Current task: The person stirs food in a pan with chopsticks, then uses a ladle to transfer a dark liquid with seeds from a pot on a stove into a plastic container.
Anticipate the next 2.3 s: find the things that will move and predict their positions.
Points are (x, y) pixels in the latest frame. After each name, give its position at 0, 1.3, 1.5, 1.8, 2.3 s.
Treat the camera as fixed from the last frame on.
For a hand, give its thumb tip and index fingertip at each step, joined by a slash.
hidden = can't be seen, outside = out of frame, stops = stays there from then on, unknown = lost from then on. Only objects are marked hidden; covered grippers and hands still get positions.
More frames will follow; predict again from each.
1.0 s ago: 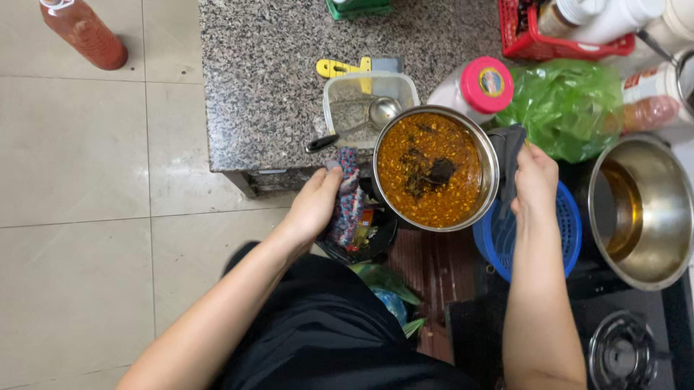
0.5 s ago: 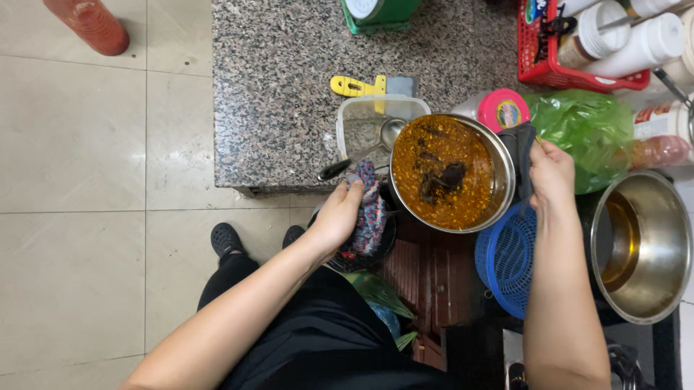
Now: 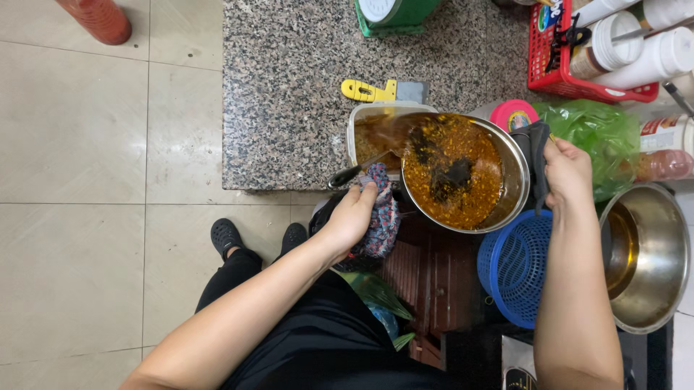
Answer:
steel pot: (465, 173) (471, 166) (470, 163) (469, 161) (465, 154)
dark gray pot holder: (534, 154) (542, 141) (541, 137) (541, 136) (539, 122)
left hand: (372, 184)/(366, 187) (376, 184)/(376, 190) (374, 182)/(380, 189) (373, 180)/(386, 188) (370, 177)/(388, 189)
right hand: (543, 135)/(534, 136) (548, 115)/(540, 124) (549, 113)/(543, 127) (546, 110)/(538, 119) (545, 100)/(541, 109)

